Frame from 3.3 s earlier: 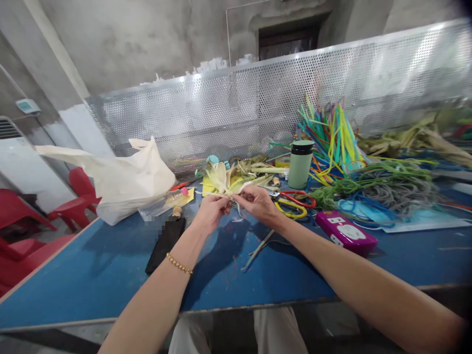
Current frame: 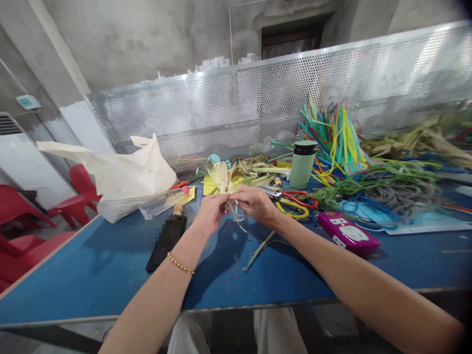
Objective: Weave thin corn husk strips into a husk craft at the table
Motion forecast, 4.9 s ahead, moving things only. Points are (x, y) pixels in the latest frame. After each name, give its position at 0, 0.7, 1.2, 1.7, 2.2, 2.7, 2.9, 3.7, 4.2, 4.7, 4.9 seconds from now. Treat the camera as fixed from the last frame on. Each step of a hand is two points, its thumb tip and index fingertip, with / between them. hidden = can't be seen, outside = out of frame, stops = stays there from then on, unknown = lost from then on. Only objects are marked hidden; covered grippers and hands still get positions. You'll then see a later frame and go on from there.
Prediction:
right hand: (233, 201)/(227, 203) (235, 202)/(235, 204) (229, 209)/(225, 206) (236, 191)/(238, 196) (233, 195)/(233, 196) (228, 202)/(226, 200) (229, 201)/(226, 200) (228, 203)/(226, 200) (227, 203)/(227, 202) (230, 196)/(228, 199) (232, 193)/(232, 197)

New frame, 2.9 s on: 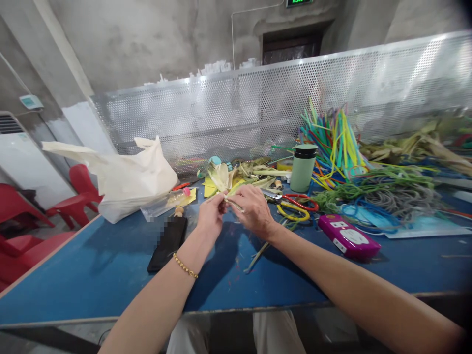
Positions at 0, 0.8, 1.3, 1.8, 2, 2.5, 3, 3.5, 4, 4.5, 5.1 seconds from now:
woven corn husk strip piece: (226, 199) (226, 200) (226, 199) (231, 196) (232, 196) stops
left hand: (228, 195)/(227, 195) (229, 195)/(226, 194) (231, 198)/(226, 199) (233, 194)/(234, 199) (236, 197)/(235, 205) (238, 198)/(238, 202) (239, 200)/(237, 207) (242, 202)/(236, 210) (241, 201)/(236, 210) (239, 199)/(234, 206) (235, 198)/(230, 203)
right hand: (230, 203)/(228, 202) (230, 204)/(228, 202) (229, 205)/(229, 204) (231, 198)/(229, 201) (234, 195)/(234, 199) (234, 197)/(237, 198) (233, 201)/(239, 204) (233, 200)/(238, 205) (234, 194)/(240, 207) (237, 201)/(241, 209) (239, 196)/(242, 203)

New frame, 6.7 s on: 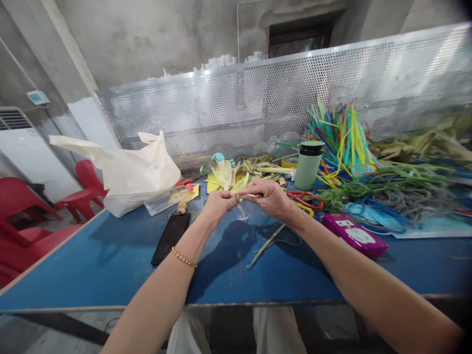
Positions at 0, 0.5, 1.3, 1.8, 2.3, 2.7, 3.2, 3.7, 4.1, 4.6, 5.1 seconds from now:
right hand: (241, 197)/(237, 196) (239, 197)/(240, 199) (239, 199)/(244, 201) (241, 191)/(242, 201) (240, 202)/(240, 204) (242, 203)/(244, 209) (242, 201)/(244, 206) (240, 201)/(242, 206) (246, 188)/(243, 193) (255, 197)/(249, 193) (252, 201)/(244, 202)

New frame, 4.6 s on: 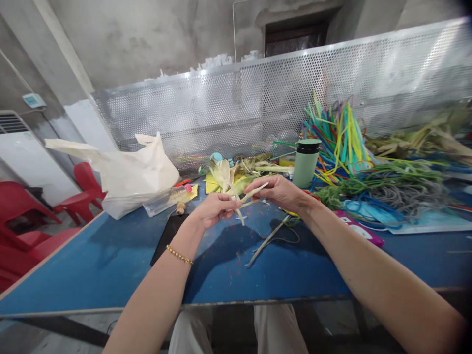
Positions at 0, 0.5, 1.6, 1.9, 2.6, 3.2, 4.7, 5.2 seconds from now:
left hand: (244, 205)/(235, 208) (244, 207)/(236, 210) (246, 209)/(237, 210) (246, 211)/(235, 213) (244, 211)/(231, 212) (244, 217)/(234, 217) (242, 210)/(231, 210) (243, 211)/(232, 211)
right hand: (253, 196)/(246, 193) (249, 200)/(241, 201) (248, 205)/(251, 208) (248, 207)/(252, 210) (243, 206)/(242, 202) (243, 211)/(243, 204) (247, 203)/(247, 206) (246, 202)/(247, 205)

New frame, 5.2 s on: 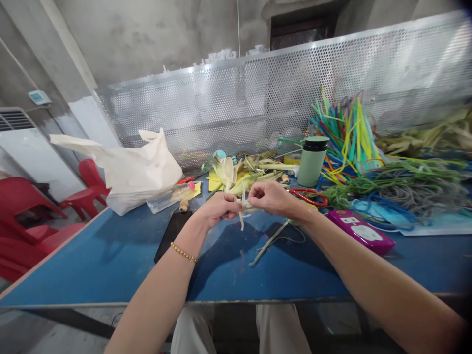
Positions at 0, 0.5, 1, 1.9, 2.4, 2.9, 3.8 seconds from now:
left hand: (247, 209)/(236, 209) (249, 210)/(237, 209) (249, 212)/(238, 211) (253, 206)/(245, 209) (252, 208)/(247, 208) (253, 206)/(243, 210) (251, 205)/(242, 206)
right hand: (251, 200)/(251, 204) (247, 202)/(250, 206) (248, 206)/(251, 208) (243, 196)/(246, 200) (239, 199)/(244, 202) (247, 202)/(250, 202) (244, 195)/(248, 199)

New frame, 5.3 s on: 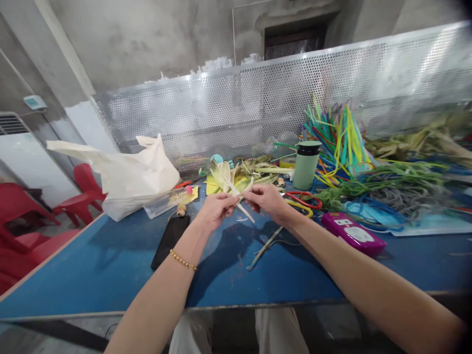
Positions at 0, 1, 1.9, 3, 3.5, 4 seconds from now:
woven corn husk strip piece: (239, 198) (241, 201) (244, 208) (244, 201) stops
left hand: (244, 198)/(237, 203) (245, 202)/(238, 208) (250, 211)/(242, 216) (241, 194)/(240, 204) (237, 198)/(235, 203) (241, 201)/(244, 201)
right hand: (241, 192)/(248, 202) (251, 182)/(250, 183) (238, 201)/(244, 210) (242, 206)/(248, 208) (245, 202)/(248, 199) (242, 203)/(245, 203)

